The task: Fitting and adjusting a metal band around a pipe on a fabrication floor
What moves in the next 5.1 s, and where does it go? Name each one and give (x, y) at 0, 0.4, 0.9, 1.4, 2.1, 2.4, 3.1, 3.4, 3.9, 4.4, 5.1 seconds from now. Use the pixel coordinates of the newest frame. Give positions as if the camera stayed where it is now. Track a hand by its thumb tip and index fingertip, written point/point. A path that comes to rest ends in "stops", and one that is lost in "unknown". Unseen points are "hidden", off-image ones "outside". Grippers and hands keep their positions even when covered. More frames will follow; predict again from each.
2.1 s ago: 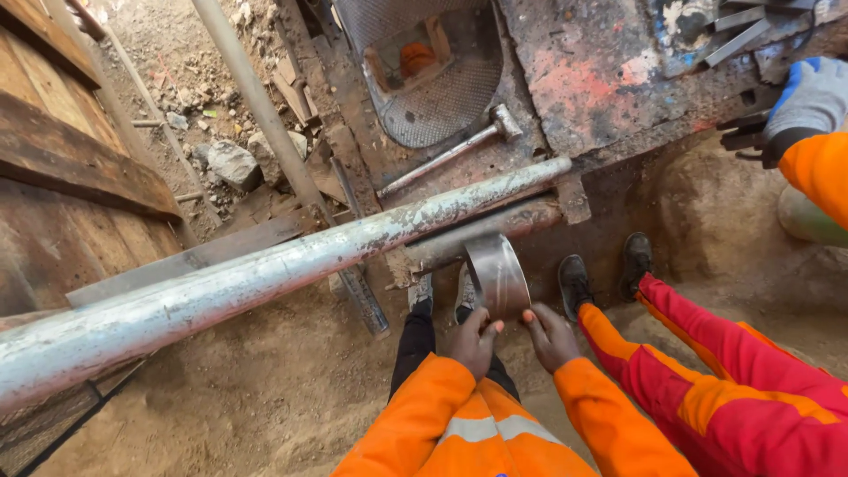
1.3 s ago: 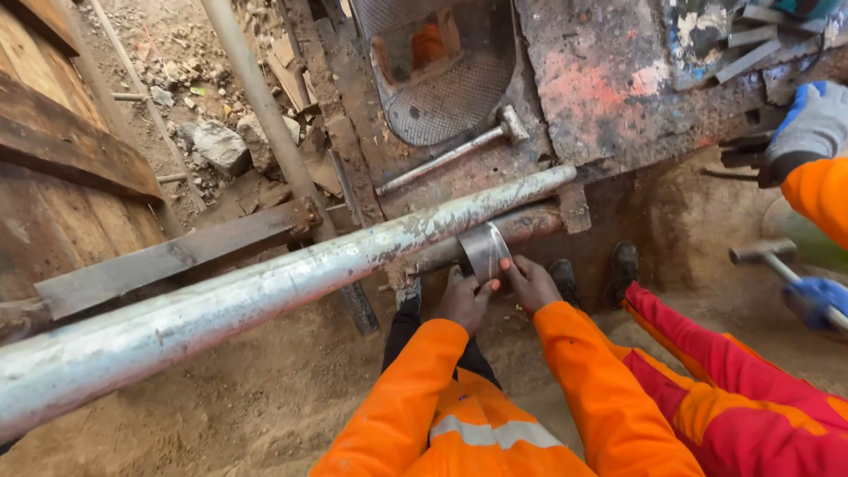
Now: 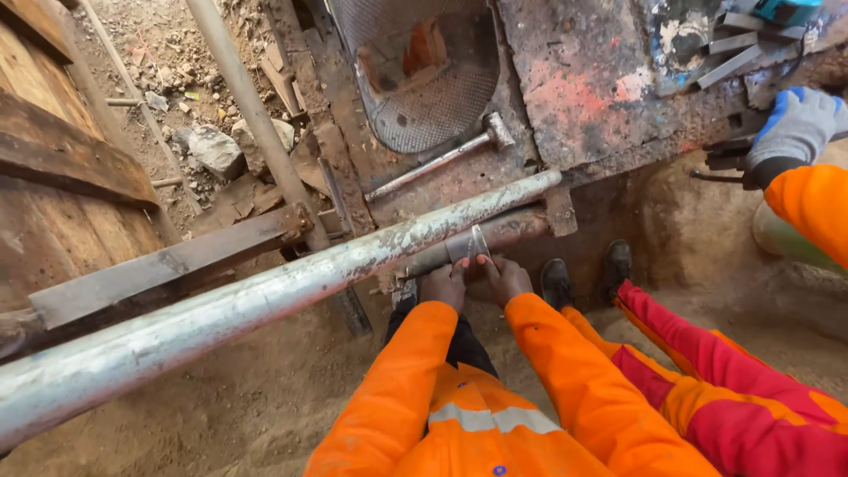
left hand: (465, 254)/(457, 289) (467, 266)/(462, 292) (470, 281)/(454, 299) (464, 268)/(455, 288) (456, 282)/(450, 300) (463, 285)/(451, 302) (469, 274)/(455, 300) (465, 264)/(455, 288) (466, 272)/(461, 294) stops
right hand: (485, 258)/(483, 270) (479, 260)/(478, 274) (480, 269)/(485, 273) (477, 259)/(479, 269) (473, 271)/(481, 280) (471, 274)/(482, 291) (482, 272)/(490, 282) (477, 258)/(484, 272) (477, 262)/(482, 273) (476, 259)/(481, 268) (479, 267)/(488, 281)

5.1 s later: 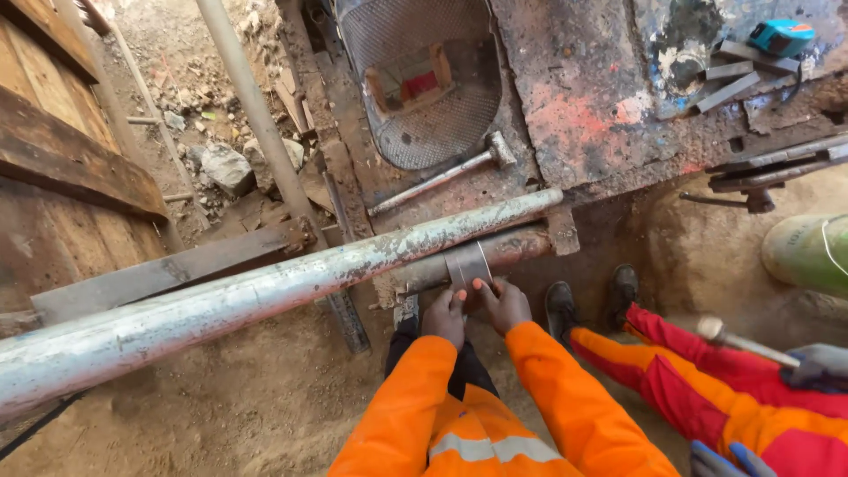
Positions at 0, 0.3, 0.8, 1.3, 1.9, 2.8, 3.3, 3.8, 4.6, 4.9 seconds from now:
curved sheet metal band: (469, 270) (466, 268) (465, 269) (464, 271) (464, 269) (466, 267) (466, 266) (466, 267) (462, 276) (452, 267)
left hand: (458, 286)/(455, 315) (460, 282)/(450, 310) (458, 284)/(453, 308) (461, 295)/(459, 318) (459, 291)/(459, 313) (465, 289)/(458, 317) (459, 277)/(453, 308) (459, 277)/(452, 306) (458, 310)/(457, 314) (450, 318)/(450, 307)
right hand: (478, 285)/(486, 299) (475, 284)/(481, 288) (475, 284)/(479, 290) (478, 292)/(481, 296) (473, 287)/(482, 296) (481, 288)/(486, 295) (479, 281)/(485, 288) (476, 281)/(488, 284) (469, 309)/(484, 290) (436, 288)/(480, 259)

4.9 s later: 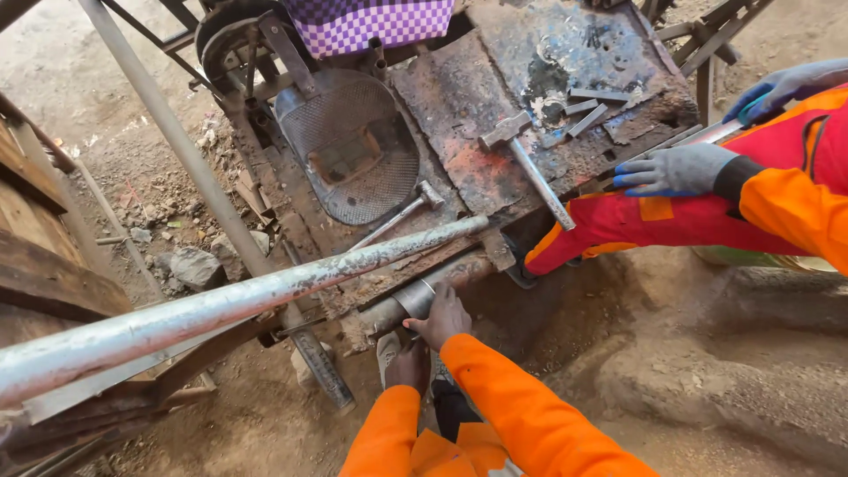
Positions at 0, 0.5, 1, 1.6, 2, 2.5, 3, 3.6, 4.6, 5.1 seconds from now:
curved sheet metal band: (417, 303) (435, 303) (415, 315) (419, 322) (432, 316) (427, 312) (432, 319) (451, 329) (466, 395) (460, 456)
left hand: (426, 352)/(425, 343) (427, 306)/(424, 306) (408, 350)/(408, 351) (406, 382)/(411, 376) (396, 397)/(398, 393) (394, 393)/(392, 392) (450, 335)/(446, 341) (449, 360)/(443, 372) (421, 338)/(420, 375) (474, 355)/(462, 388)
right hand: (405, 323)/(439, 290) (431, 339)/(464, 312) (415, 295)/(422, 305) (431, 321)/(446, 331) (449, 319)/(454, 319) (438, 309)/(450, 319) (446, 309)/(444, 319) (462, 304)/(462, 316) (503, 314)/(473, 322) (474, 353)/(465, 402)

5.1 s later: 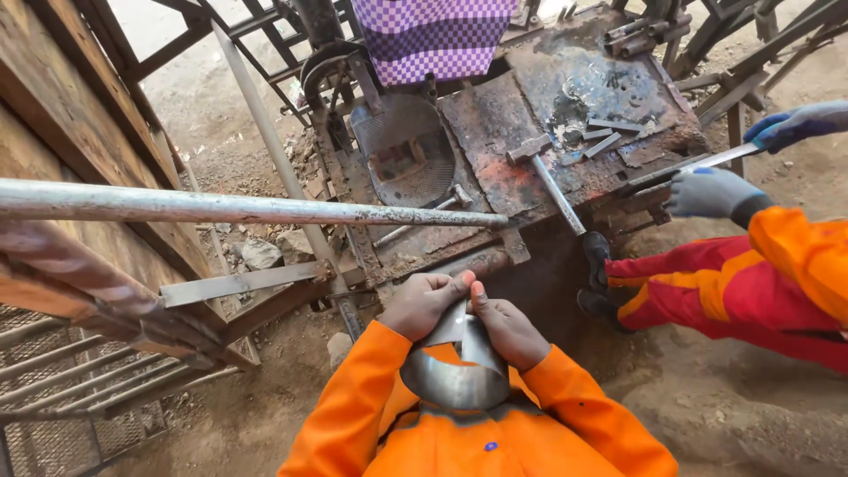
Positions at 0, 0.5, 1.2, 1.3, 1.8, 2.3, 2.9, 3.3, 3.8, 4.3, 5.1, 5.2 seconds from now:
curved sheet metal band: (456, 358) (466, 353) (474, 305) (479, 308) (457, 323) (457, 319) (470, 351) (457, 295) (456, 280) (465, 309) (461, 307) (459, 313)
left hand: (473, 280)/(462, 305) (467, 284)/(456, 314) (435, 266)/(441, 258) (438, 273)/(448, 271) (420, 295)/(432, 309) (417, 286)/(414, 313) (466, 318)/(466, 326) (456, 275)/(458, 291) (454, 269)/(456, 282) (469, 319)/(471, 330) (455, 298)/(455, 307) (452, 297)/(454, 306)
right hand: (475, 286)/(465, 328) (511, 272)/(494, 313) (499, 251)/(508, 284) (500, 246)/(495, 278) (506, 289)/(501, 296) (527, 274)/(519, 275) (467, 317)/(470, 327) (469, 281)/(472, 292) (468, 275)/(473, 288) (478, 306)/(481, 320) (464, 279)/(465, 289) (471, 283)/(472, 290)

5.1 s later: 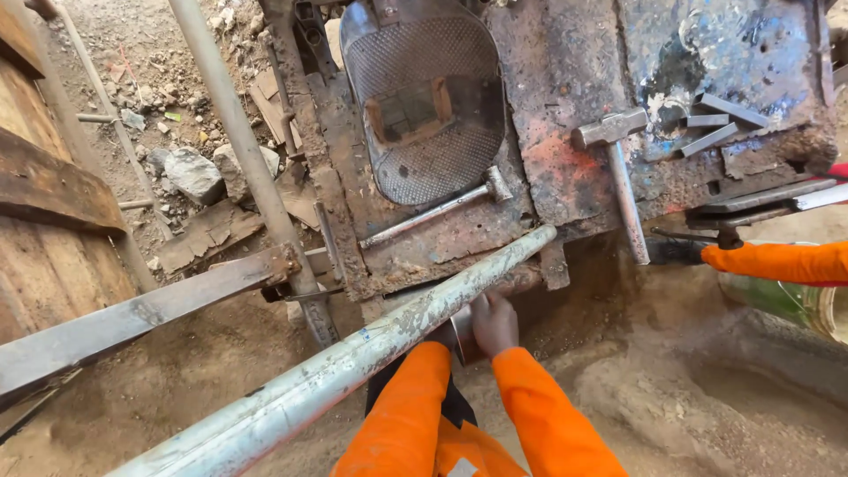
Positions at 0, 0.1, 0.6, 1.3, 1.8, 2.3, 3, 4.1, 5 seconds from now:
curved sheet metal band: (466, 331) (462, 335) (464, 322) (471, 318) (471, 317) (472, 312) (468, 318) (469, 315) (465, 295)
left hand: (460, 319)/(457, 322) (459, 320)/(456, 323) (463, 318)/(453, 328) (458, 308)/(464, 328) (466, 313)/(464, 324) (458, 312)/(460, 328) (458, 312)/(451, 334) (455, 312)/(455, 346) (462, 309)/(456, 325)
right hand: (478, 298)/(475, 307) (482, 296)/(480, 302) (477, 305)/(481, 331) (471, 302)/(480, 318) (474, 306)/(483, 327) (477, 309)/(481, 324) (476, 306)/(484, 318) (476, 307)/(484, 315) (473, 304)/(482, 311)

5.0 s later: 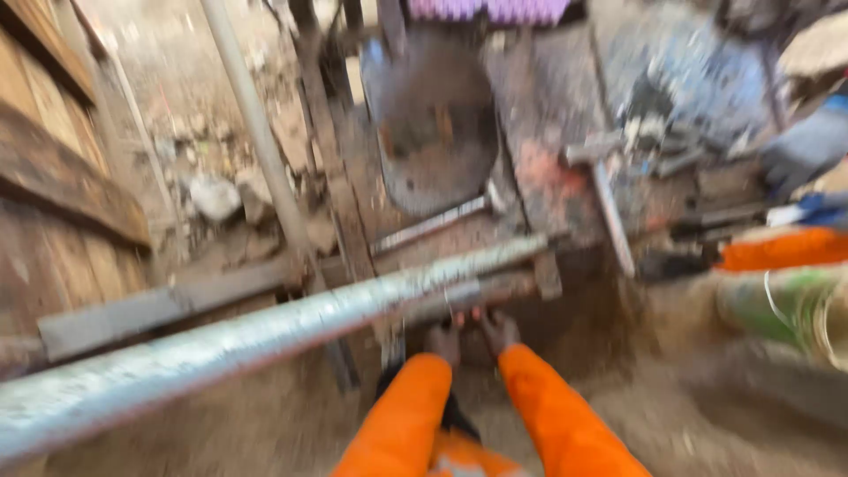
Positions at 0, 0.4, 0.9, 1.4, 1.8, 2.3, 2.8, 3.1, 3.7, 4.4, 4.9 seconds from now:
curved sheet metal band: (465, 302) (466, 307) (463, 311) (472, 327) (462, 326) (478, 319) (472, 315) (496, 401) (528, 379) outside outside
left hand: (462, 313)/(457, 331) (455, 328)/(471, 342) (449, 327)/(456, 340) (451, 340)/(463, 339) (447, 337)/(454, 334) (464, 333)/(465, 337) (464, 336)/(466, 346) (471, 385)/(468, 408) (489, 370)/(482, 339) outside/(526, 417) outside/(478, 375)
right hand: (473, 310)/(482, 319) (477, 322)/(486, 322) (471, 327)/(475, 329) (480, 337)/(487, 334) (474, 338)/(485, 340) (495, 328)/(491, 337) (483, 314)/(484, 328) (523, 375)/(513, 386) (580, 338)/(562, 368) (563, 415)/(553, 361) (541, 465)/(547, 377)

